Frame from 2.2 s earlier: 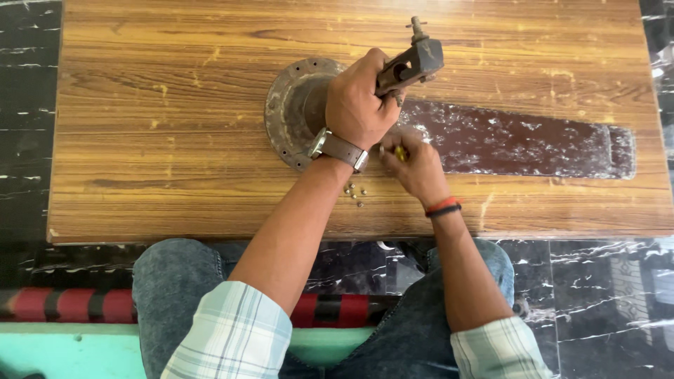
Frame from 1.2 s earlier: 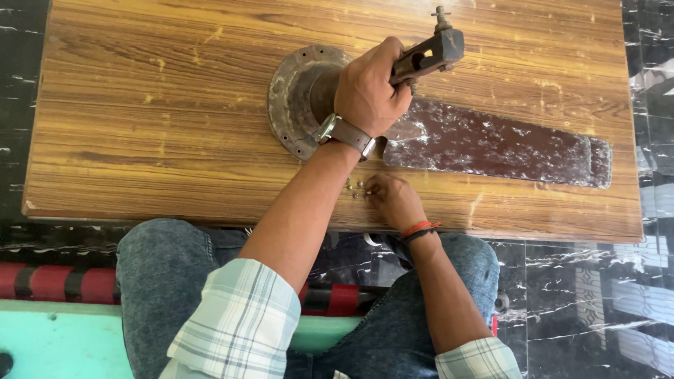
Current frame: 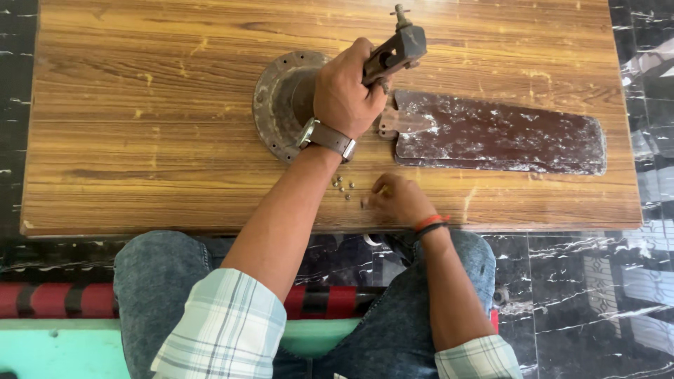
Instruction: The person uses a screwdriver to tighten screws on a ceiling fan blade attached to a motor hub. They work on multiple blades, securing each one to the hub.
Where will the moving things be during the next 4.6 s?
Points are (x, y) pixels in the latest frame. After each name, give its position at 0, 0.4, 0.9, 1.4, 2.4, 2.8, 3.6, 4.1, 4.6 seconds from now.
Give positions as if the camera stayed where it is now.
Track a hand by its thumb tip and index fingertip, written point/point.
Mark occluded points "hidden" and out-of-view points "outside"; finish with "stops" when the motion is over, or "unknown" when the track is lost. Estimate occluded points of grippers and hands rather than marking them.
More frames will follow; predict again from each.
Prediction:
small yellow screwdriver: hidden (378, 191) (378, 183) (368, 181) (351, 161) (355, 165) (345, 172) (358, 166) (361, 159)
left hand: (383, 65)/(370, 67) (388, 55)/(369, 58) (390, 59)/(379, 57) (378, 40)/(364, 48) (354, 22)/(343, 21) (355, 22)/(343, 19) stops
right hand: (368, 200)/(379, 191) (369, 194)/(373, 188) (370, 186)/(368, 178) (363, 187)/(367, 173) (367, 169)/(363, 158) (365, 173)/(371, 172) (355, 183)/(361, 175) (363, 177)/(367, 156) (367, 164)/(368, 153)

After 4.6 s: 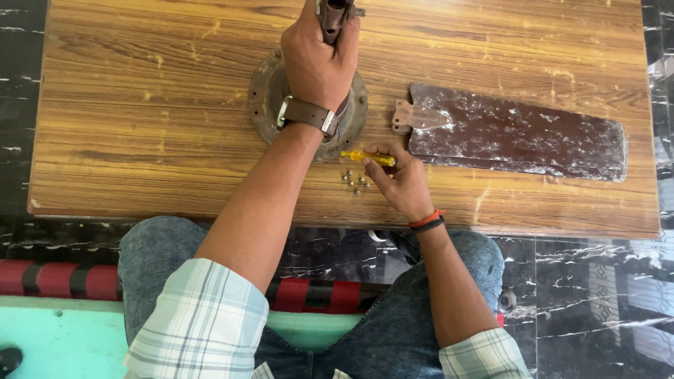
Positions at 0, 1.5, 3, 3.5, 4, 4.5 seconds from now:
ceiling fan motor hub with downrod: (307, 104) (311, 103) (305, 110) (310, 117) (310, 116) (310, 122)
small yellow screwdriver: (361, 157) (359, 158) (370, 153) (374, 155) (371, 163) (387, 133)
right hand: (368, 162)/(369, 151) (361, 163)/(368, 150) (366, 153)/(374, 148) (376, 152)/(382, 154) (373, 160)/(376, 158) (386, 134)/(392, 131)

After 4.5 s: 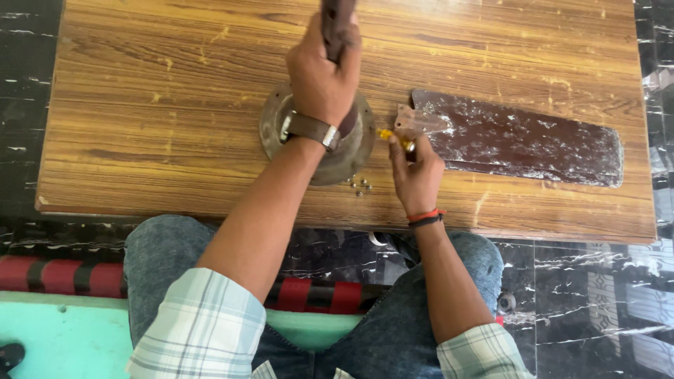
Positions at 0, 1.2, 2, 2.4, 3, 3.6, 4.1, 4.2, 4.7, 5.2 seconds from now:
ceiling fan motor hub with downrod: (317, 126) (324, 129) (324, 128) (325, 126) (343, 115) (340, 118) (334, 122) stops
small yellow screwdriver: (393, 138) (424, 193) (416, 190) stops
worn brown fan blade: (511, 138) (514, 139) (498, 141) (490, 137) (494, 135) (494, 135) (491, 133) stops
left hand: (355, 23)/(351, 26) (419, 42)/(395, 71) (397, 47)/(399, 63) (424, 43)/(395, 72) (423, 73)/outside (432, 62)/(391, 38) (417, 43)/(399, 39) (415, 40)/(399, 37) (420, 40)/(402, 37) (422, 39)/(404, 38)
right hand: (392, 139)/(397, 136) (456, 159)/(445, 161) (431, 157)/(434, 162) (425, 157)/(423, 163) (424, 157)/(423, 164) (424, 156)/(424, 163) stops

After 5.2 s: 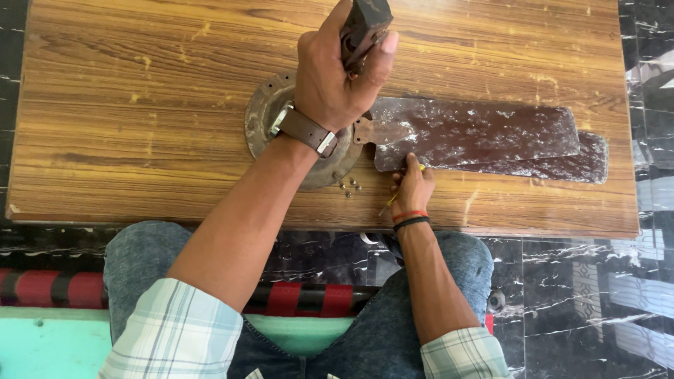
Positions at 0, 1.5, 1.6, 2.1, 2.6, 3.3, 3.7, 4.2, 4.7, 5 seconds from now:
small yellow screwdriver: (398, 193) (383, 175) (394, 161) (397, 120) (367, 130) hidden hidden (371, 124) (377, 128) (378, 123)
left hand: (392, 40)/(376, 38) (396, 46)/(383, 31) (397, 46)/(382, 29) (396, 46)/(379, 36) (397, 49)/(378, 41) (401, 51)/(380, 41) (407, 55)/(384, 46) (398, 51)/(379, 46) stops
right hand: (412, 154)/(410, 162) (367, 179)/(370, 177) (375, 161)/(378, 162) (376, 121)/(381, 109) (362, 135)/(364, 126) (360, 124)/(367, 117) (359, 121)/(369, 114) (357, 122)/(366, 112) (362, 129)/(365, 115) (365, 125)/(366, 112)

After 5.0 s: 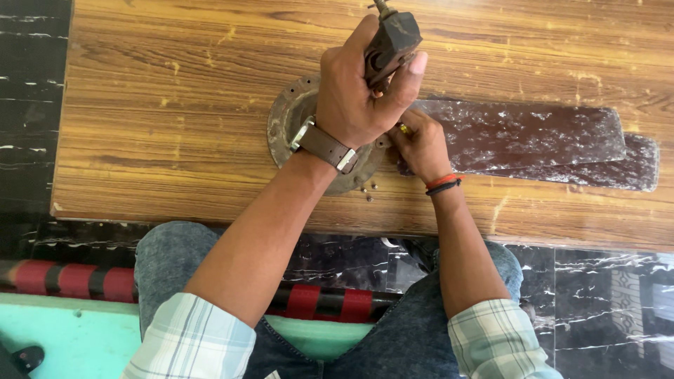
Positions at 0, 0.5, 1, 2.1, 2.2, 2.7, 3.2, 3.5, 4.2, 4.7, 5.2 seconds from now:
ceiling fan motor hub with downrod: (326, 132) (329, 132) (328, 131) (333, 130) stops

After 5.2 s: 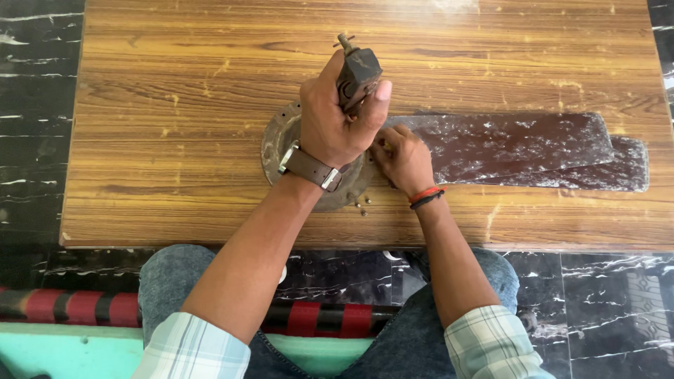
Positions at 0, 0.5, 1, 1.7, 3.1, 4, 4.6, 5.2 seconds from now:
small yellow screwdriver: (382, 143) (404, 144) (395, 127) (396, 127) (385, 130) (388, 132) (390, 129) (383, 134)
right hand: (374, 145)/(378, 139) (408, 115)/(406, 101) (406, 115)/(406, 109) (389, 126)/(396, 100) (390, 121)/(397, 104) (385, 127)/(409, 119) (391, 123)/(399, 99) (390, 125)/(393, 106)

